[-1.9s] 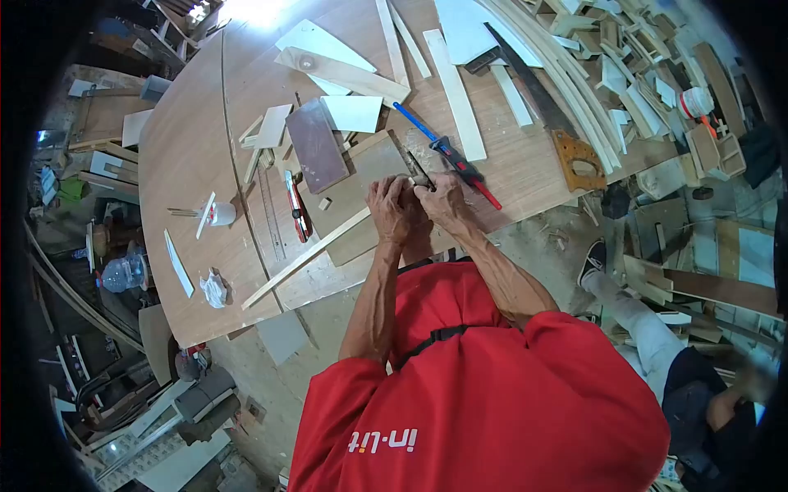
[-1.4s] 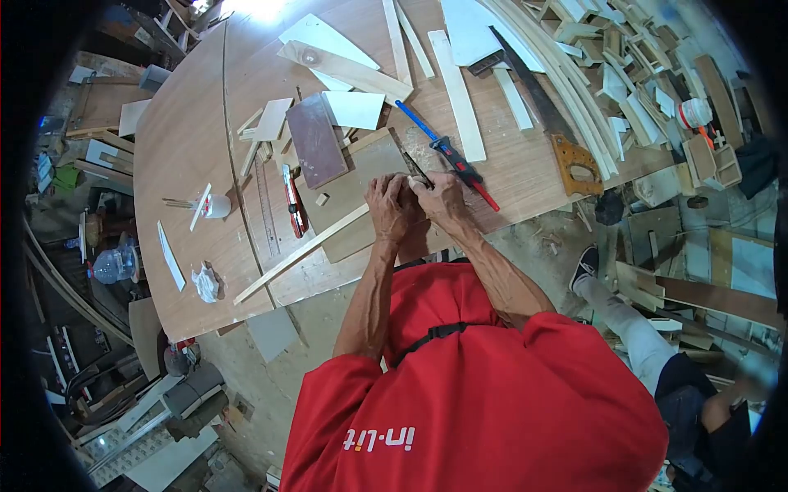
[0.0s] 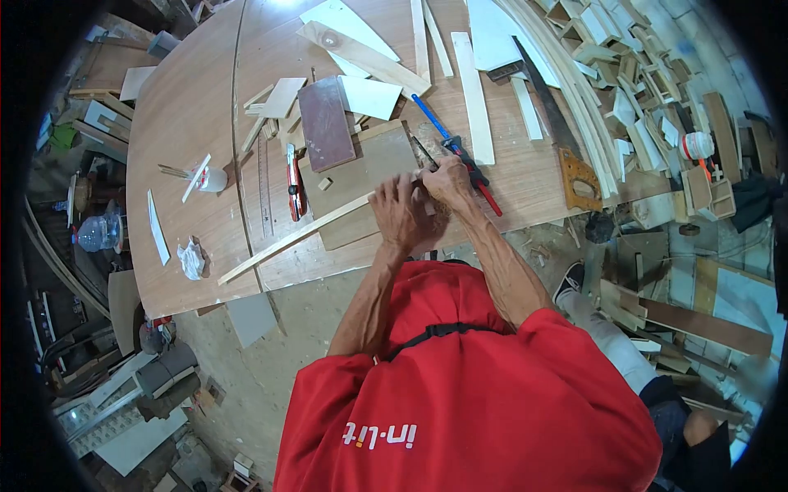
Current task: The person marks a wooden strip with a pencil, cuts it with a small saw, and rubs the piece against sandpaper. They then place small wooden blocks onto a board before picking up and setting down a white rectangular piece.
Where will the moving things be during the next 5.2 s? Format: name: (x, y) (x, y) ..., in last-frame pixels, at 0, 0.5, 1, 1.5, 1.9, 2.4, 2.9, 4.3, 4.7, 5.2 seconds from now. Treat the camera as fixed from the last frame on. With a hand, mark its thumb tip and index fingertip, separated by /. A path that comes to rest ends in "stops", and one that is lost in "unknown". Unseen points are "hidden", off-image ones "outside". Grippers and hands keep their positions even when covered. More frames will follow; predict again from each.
dark pencil: (426, 154) (427, 152) (438, 134) (392, 148) (381, 154) (379, 152) (380, 157) (433, 166) (426, 169) (394, 145)
small wooden block: (417, 176) (415, 176) (416, 177) (415, 176) hidden hidden hidden (417, 173) (360, 170) (352, 174)
left hand: (422, 194)/(407, 168) (429, 218)/(412, 179) (428, 212)/(410, 177) (431, 214)/(410, 177) (431, 212)/(413, 181) (431, 214)/(419, 188) (431, 214)/(416, 182) (414, 184)/(416, 178) (363, 184)/(357, 171) (382, 205)/(378, 191)
right hand: (423, 170)/(432, 170) (426, 169)/(434, 171) (435, 132)/(421, 113) (388, 160)/(396, 152) (388, 169)/(387, 162) (382, 166)/(387, 159) (384, 169)/(388, 162) (429, 171)/(432, 166) (418, 176)/(422, 170) (401, 155)/(403, 151)

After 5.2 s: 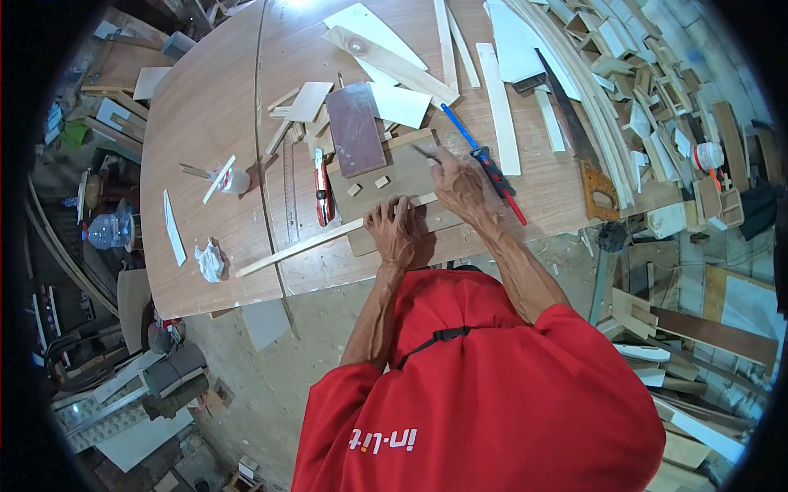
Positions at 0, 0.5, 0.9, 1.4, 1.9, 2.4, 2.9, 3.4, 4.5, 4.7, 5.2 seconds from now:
long thin wooden strip: (335, 232) (342, 232) (341, 233) (341, 235) (343, 231) (353, 228) (358, 227) (360, 225) (359, 224) (358, 225) (352, 231)
small blue-bladed saw: (484, 159) (484, 159) (484, 159) (484, 159) (471, 151) (500, 174) (486, 246) stops
dark pencil: (426, 154) (340, 178) (325, 169) (318, 167) (331, 196) stops
left hand: (413, 212)/(409, 199) (427, 226)/(412, 203) (420, 214)/(416, 211) (417, 210)/(417, 216) (421, 215)/(415, 200) (436, 212)/(435, 196) (440, 207)/(443, 192) (450, 202)/(448, 192) stops
right hand: (434, 164)/(435, 160) (343, 183)/(343, 176) (324, 189)/(325, 177) (317, 195)/(316, 186) (483, 168)/(491, 152) (508, 203)/(516, 197) (489, 271)/(493, 265) (488, 273)/(492, 264) (479, 277)/(493, 247) stops

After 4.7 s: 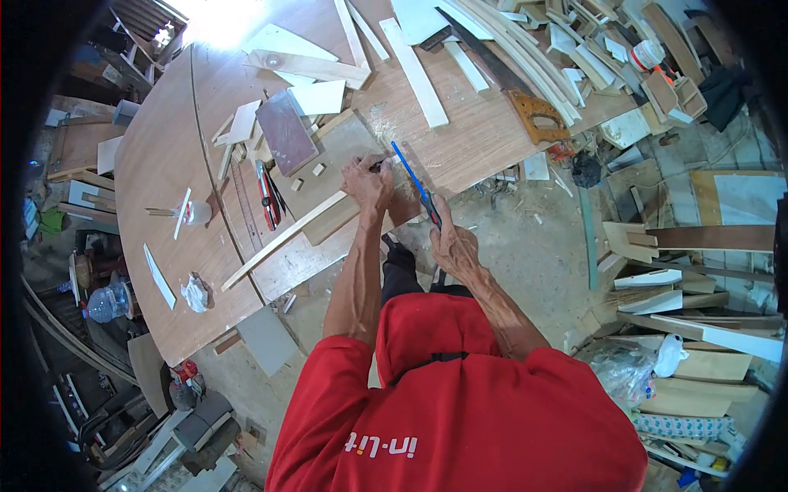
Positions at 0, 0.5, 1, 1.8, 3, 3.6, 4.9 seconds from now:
small blue-bladed saw: (426, 202) (425, 199) (425, 200) (422, 199) (422, 205) (417, 203) (401, 178)
right hand: (434, 232)/(443, 194) (436, 232)/(438, 193) (436, 232)/(438, 191) (436, 233)/(436, 192) (436, 238)/(431, 198) (437, 240)/(427, 203) (418, 228)/(414, 182)

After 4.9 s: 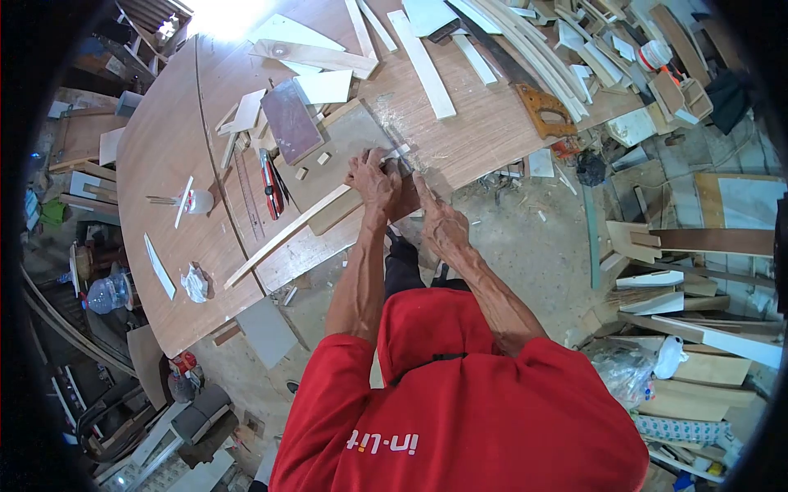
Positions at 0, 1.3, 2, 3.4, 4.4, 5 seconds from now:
small blue-bladed saw: (408, 169) (422, 180) (423, 182) (409, 160) stops
right hand: (423, 219)/(420, 173) (443, 227)/(434, 180) (441, 228)/(435, 184) (432, 209)/(425, 166) (436, 213)/(427, 172) (428, 210)/(422, 165)

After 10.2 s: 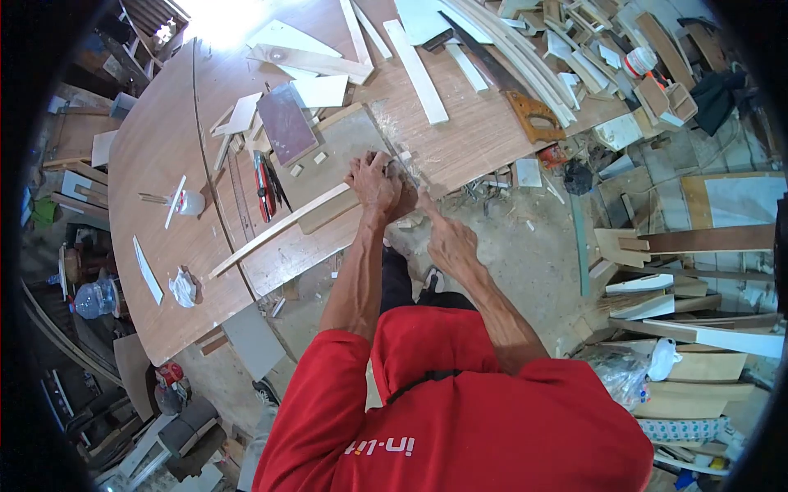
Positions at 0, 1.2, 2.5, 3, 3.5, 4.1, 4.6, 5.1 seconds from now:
small blue-bladed saw: (414, 183) (414, 186) (415, 186) (408, 172) (413, 179) (416, 168) (435, 124) (427, 117)
right hand: (433, 227)/(424, 182) (429, 229)/(425, 188) (429, 225)/(426, 184) (428, 224)/(420, 180) (428, 232)/(423, 190) (426, 208)/(425, 167) (439, 151)/(450, 128) (416, 148)/(408, 136)

